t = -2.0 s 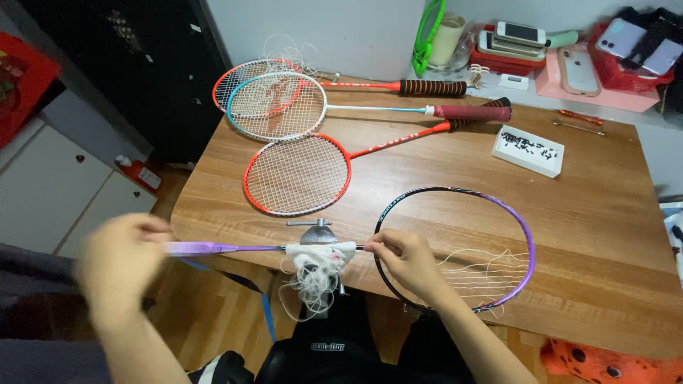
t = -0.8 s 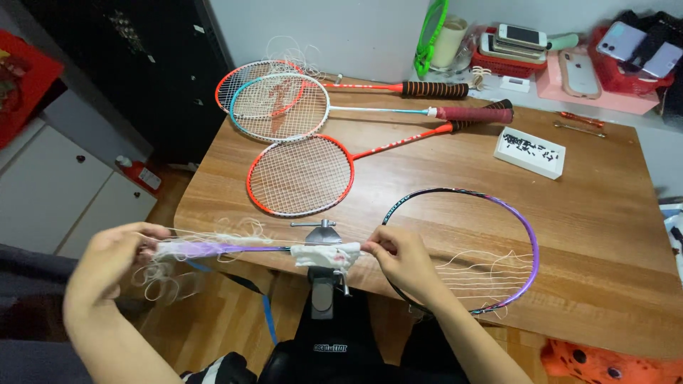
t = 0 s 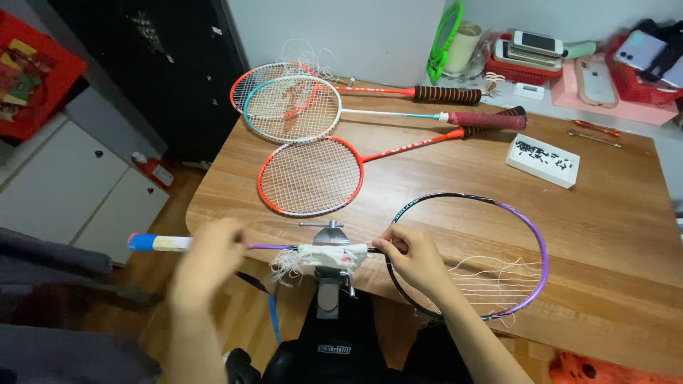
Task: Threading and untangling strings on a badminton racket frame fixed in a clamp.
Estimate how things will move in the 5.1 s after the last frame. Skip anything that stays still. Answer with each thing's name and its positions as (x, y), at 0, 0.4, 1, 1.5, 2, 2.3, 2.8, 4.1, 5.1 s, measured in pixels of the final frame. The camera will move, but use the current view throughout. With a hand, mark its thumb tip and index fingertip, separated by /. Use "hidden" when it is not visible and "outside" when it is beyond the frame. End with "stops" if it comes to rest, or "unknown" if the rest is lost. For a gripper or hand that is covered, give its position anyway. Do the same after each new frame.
tangled white racket string: (288, 267) (304, 257) (266, 289) (316, 309) (327, 313) (331, 315) (335, 315) (207, 268) (291, 272)
left hand: (244, 251)/(251, 249) (306, 267)/(304, 250) (272, 254)/(278, 242) (326, 268)/(326, 265) (335, 275)/(333, 275) (339, 277)/(337, 275) (337, 282)/(341, 277) (185, 242)/(189, 225) (284, 282)/(283, 264)
right hand: (374, 246)/(376, 248) (374, 245)/(375, 248) (369, 247)/(370, 250) (368, 301)/(348, 282) (340, 279)/(336, 277) (339, 278)/(341, 276) (347, 280)/(347, 281) (410, 229)/(403, 231) (424, 261)/(418, 257)

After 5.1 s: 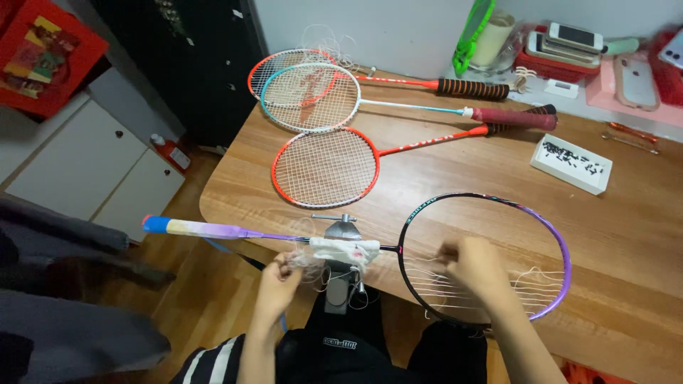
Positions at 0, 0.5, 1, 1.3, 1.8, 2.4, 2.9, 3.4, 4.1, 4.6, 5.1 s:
tangled white racket string: (304, 263) (43, 271) (33, 341) (183, 307) (361, 267) (364, 279) (372, 289) (375, 274) (286, 286) (358, 267) (344, 281)
left hand: (297, 273)/(296, 255) (61, 289)/(50, 288) (20, 323)/(27, 318) (165, 312)/(182, 296) (368, 264)/(371, 252) (368, 268)/(356, 271) (369, 270)/(356, 272) (366, 273)/(355, 267) (357, 271)/(349, 260) (358, 270)/(350, 258) (359, 275)/(357, 269)
right hand: (441, 263)/(436, 259) (509, 259)/(498, 252) (503, 257)/(503, 257) (405, 259)/(411, 230) (459, 243)/(451, 240) (406, 259)/(406, 261) (444, 247)/(463, 219) (458, 237)/(457, 242) (403, 257)/(402, 263) (467, 235)/(464, 240) (467, 284)/(445, 253)

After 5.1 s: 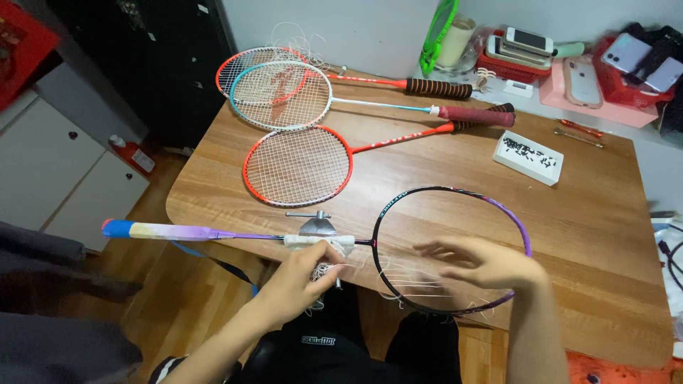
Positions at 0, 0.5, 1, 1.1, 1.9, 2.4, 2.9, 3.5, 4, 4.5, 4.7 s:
tangled white racket string: (323, 277) (337, 296) (344, 311) (347, 313) (366, 321) (361, 333) (335, 337) (343, 326) (310, 309) (325, 326) (347, 336)
left hand: (338, 271)/(336, 264) (354, 281)/(357, 275) (348, 294)/(347, 285) (349, 295)/(350, 285) (364, 300)/(367, 294) (307, 265)/(320, 261) (350, 316)/(344, 314) (345, 304)/(354, 297) (273, 259)/(283, 256) (325, 272)/(334, 282) (343, 282)/(352, 285)
right hand: (441, 275)/(420, 247) (356, 288)/(357, 268) (359, 295)/(362, 291) (358, 299)/(361, 294) (370, 299)/(367, 295) (371, 319)/(374, 317) (351, 343)/(349, 334) (370, 327)/(334, 282) (349, 367)/(367, 365) (337, 346)/(334, 306) (340, 319)/(350, 303)

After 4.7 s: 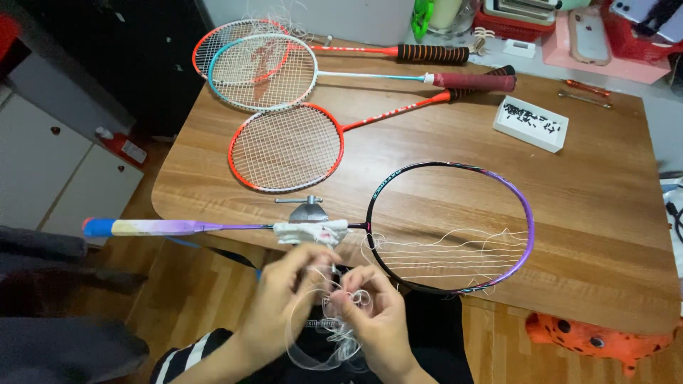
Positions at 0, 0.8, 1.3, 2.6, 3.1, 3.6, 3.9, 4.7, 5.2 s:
tangled white racket string: (339, 320) (62, 252) (114, 254) (356, 289) (332, 296) (357, 299) (342, 302) (370, 284) (368, 295)
left hand: (331, 267)/(342, 268) outside (27, 203)/(18, 162) (330, 303)/(341, 291) (257, 240)/(249, 219) (334, 313)/(346, 299) (326, 280)/(334, 270) (352, 305)/(355, 295) (351, 301)/(344, 287)
right hand: (332, 302)/(343, 285) (388, 328)/(386, 343) (375, 327)/(366, 317) (354, 294)/(356, 293) (352, 339)/(354, 333) (346, 304)/(348, 303) (352, 334)/(364, 341) (364, 302)/(367, 297) (360, 302)/(355, 289)

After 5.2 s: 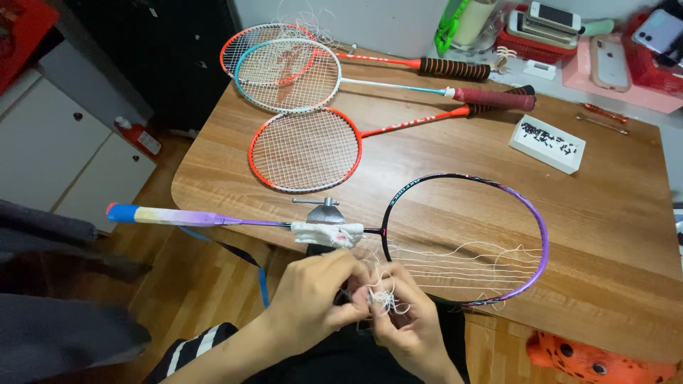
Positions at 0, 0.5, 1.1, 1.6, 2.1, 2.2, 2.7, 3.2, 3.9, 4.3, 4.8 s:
tangled white racket string: (383, 299) (387, 303) (371, 294) (375, 296) (349, 268) (378, 302) (340, 280) (365, 290) (369, 321) (363, 303) (454, 299)
left hand: (367, 303)/(362, 289) (379, 318)/(381, 302) (353, 277)/(350, 264) (376, 308)/(383, 280) (309, 228)/(325, 219) (368, 307)/(389, 275) (336, 254)/(328, 246) (357, 284)/(364, 253) (368, 306)/(371, 290) (371, 288)/(356, 269) (198, 174)/(204, 164)
right hand: (373, 306)/(369, 292) (380, 304)/(375, 298) (380, 328)/(378, 326) (373, 307)/(385, 273) (375, 342)/(383, 300) (366, 339)/(405, 262) (385, 374)/(391, 379) (410, 289)/(410, 271) (377, 305)/(381, 293) (391, 339)/(391, 336) (508, 330)/(486, 316)

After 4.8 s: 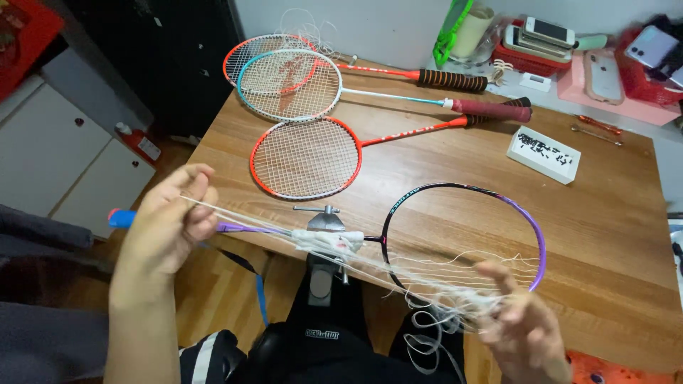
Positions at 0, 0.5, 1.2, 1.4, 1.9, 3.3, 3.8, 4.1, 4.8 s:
tangled white racket string: (454, 305) (402, 289) (356, 308) (354, 293) (297, 309) (280, 278) (287, 266) (286, 267) (352, 255)
left hand: (204, 179)/(210, 169) (276, 325)/(317, 262) (358, 288)/(357, 273) (353, 268)/(348, 244) (182, 313)/(205, 325) (362, 260)/(357, 258) (357, 259)/(350, 260) (359, 255)/(349, 257) (356, 260)/(342, 264)
right hand: (506, 336)/(484, 323) (428, 289)/(442, 246) (378, 311)/(375, 318) (371, 339)/(378, 337) (462, 304)/(449, 266) (369, 258)/(384, 252) (454, 214)/(470, 218) (382, 247)/(385, 233) (444, 241)/(440, 235)

